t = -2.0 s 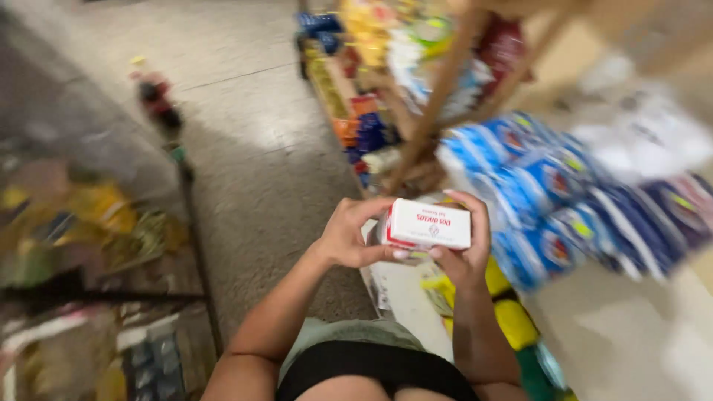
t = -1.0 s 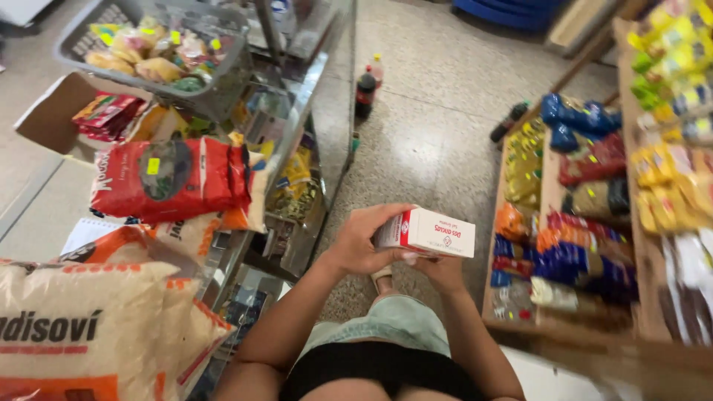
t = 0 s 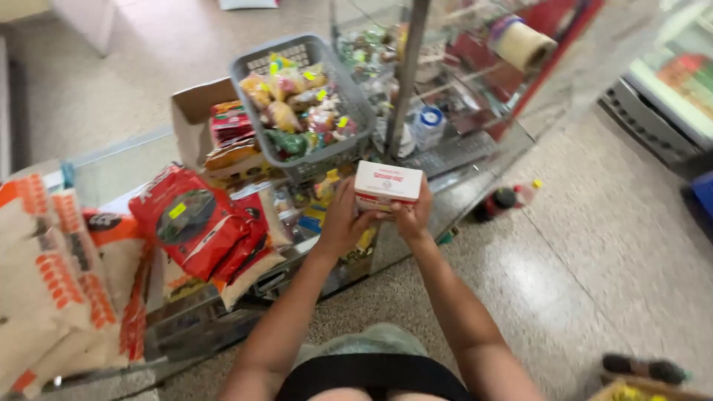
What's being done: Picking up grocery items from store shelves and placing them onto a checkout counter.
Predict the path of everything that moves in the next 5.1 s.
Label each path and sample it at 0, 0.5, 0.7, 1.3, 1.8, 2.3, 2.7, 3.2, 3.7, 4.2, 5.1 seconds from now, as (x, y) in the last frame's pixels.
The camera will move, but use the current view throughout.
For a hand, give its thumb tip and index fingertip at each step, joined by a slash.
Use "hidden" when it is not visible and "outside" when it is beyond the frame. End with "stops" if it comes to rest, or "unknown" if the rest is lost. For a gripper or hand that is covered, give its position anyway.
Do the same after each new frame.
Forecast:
white and red salt box: (387, 189) (357, 169) (359, 167) (360, 167) (364, 169) (361, 175) stops
left hand: (384, 211)/(369, 181) (350, 183)/(328, 158) (353, 182)/(327, 158) (350, 178)/(323, 158) (349, 197)/(315, 169) (380, 337)/(375, 325) outside outside unknown
right hand: (392, 209)/(399, 180) (363, 172)/(362, 153) (367, 168)/(360, 155) (360, 170)/(361, 165) (367, 207)/(377, 186) outside outside outside unknown

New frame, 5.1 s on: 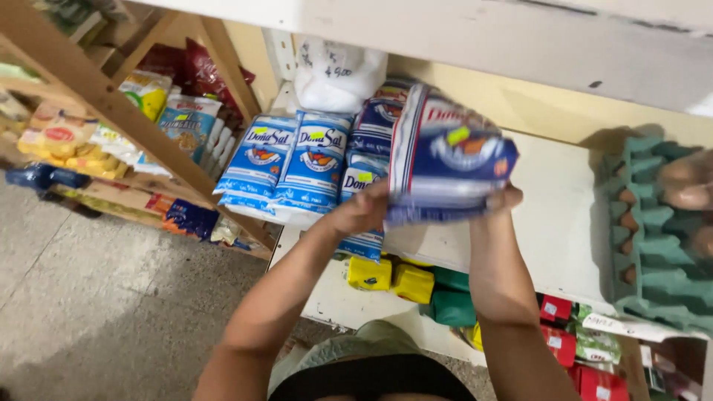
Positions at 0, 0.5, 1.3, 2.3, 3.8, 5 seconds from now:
dark blue Doña Sal salt bag: (448, 156) (369, 225) outside outside outside outside
left hand: (365, 195)/(422, 173) (379, 248)/(369, 209) outside outside outside outside
right hand: (490, 172)/(476, 121) (453, 261)/(429, 239) outside outside outside outside

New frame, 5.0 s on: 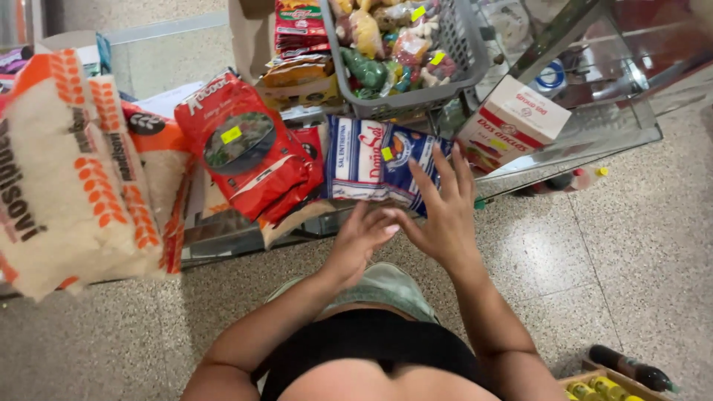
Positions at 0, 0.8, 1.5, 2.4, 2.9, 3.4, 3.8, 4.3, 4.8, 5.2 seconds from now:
left hand: (397, 229)/(376, 191) (293, 213)/(302, 204) (315, 239)/(315, 230) outside outside outside outside outside outside outside
right hand: (391, 205)/(407, 164) (319, 218)/(298, 170) (323, 212)/(321, 163) outside outside outside outside outside outside outside

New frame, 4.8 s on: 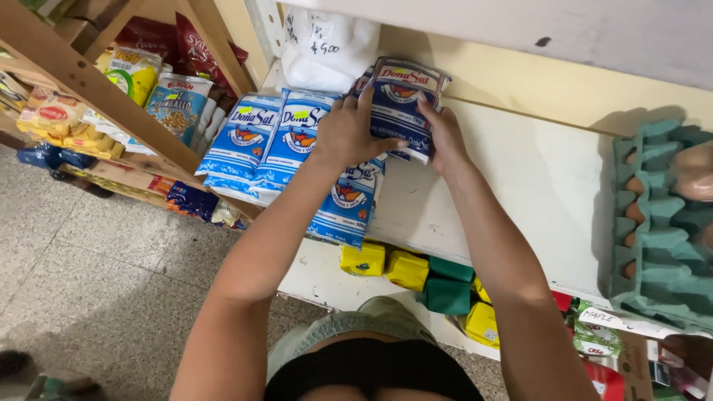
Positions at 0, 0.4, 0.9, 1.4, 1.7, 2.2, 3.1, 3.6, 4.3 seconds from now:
dark blue Doña Sal salt bag: (403, 108) (412, 104) (450, 104) (457, 107) (434, 97) (326, 149) outside outside outside
left hand: (399, 140)/(369, 89) (404, 102)/(410, 85) (450, 137)/(449, 147) (446, 179)/(413, 83) (443, 170)/(413, 94) (309, 162)/(315, 148) outside outside outside
right hand: (412, 89)/(419, 106) (449, 76)/(407, 85) (471, 82)/(421, 73) (506, 93)/(477, 64) (462, 83)/(498, 58) (402, 199)/(425, 99) (41, 303)/outside outside outside

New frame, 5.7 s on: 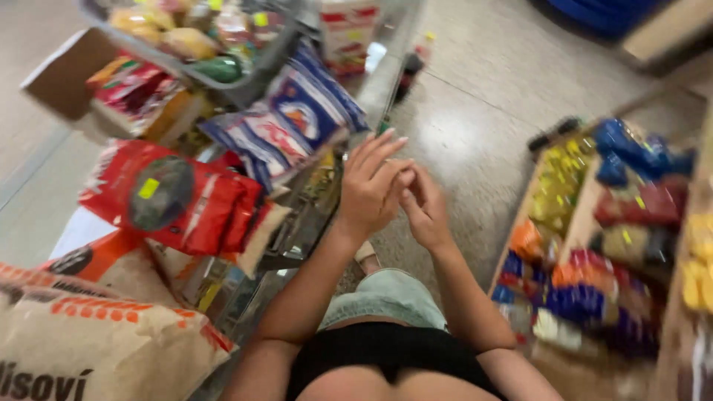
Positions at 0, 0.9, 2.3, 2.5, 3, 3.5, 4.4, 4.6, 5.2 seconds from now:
left hand: (415, 179)/(414, 162) outside outside outside outside outside outside outside outside
right hand: (402, 188)/(401, 163) outside outside outside outside outside outside outside outside

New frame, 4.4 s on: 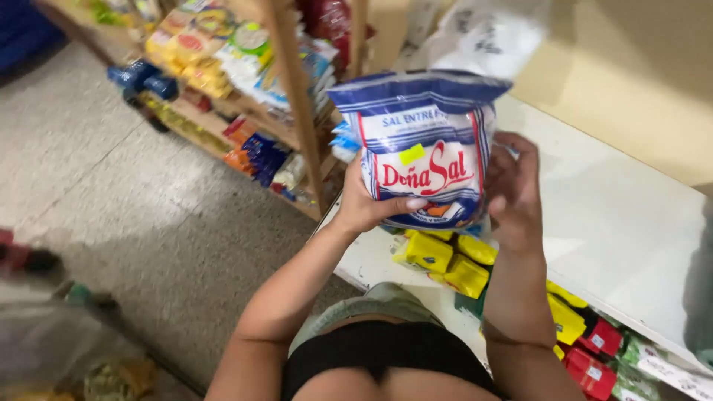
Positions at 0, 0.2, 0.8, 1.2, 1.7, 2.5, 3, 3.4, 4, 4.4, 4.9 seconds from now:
dark blue Doña Sal salt bag: (421, 154) (299, 179) outside outside outside outside outside outside outside outside outside
left hand: (424, 204)/(404, 145) (343, 213)/(308, 157) (69, 317)/(12, 263) outside outside outside outside outside outside outside outside
right hand: (492, 205)/(503, 134) (429, 253)/(408, 152) (160, 278)/(128, 239) outside outside outside outside outside outside outside outside

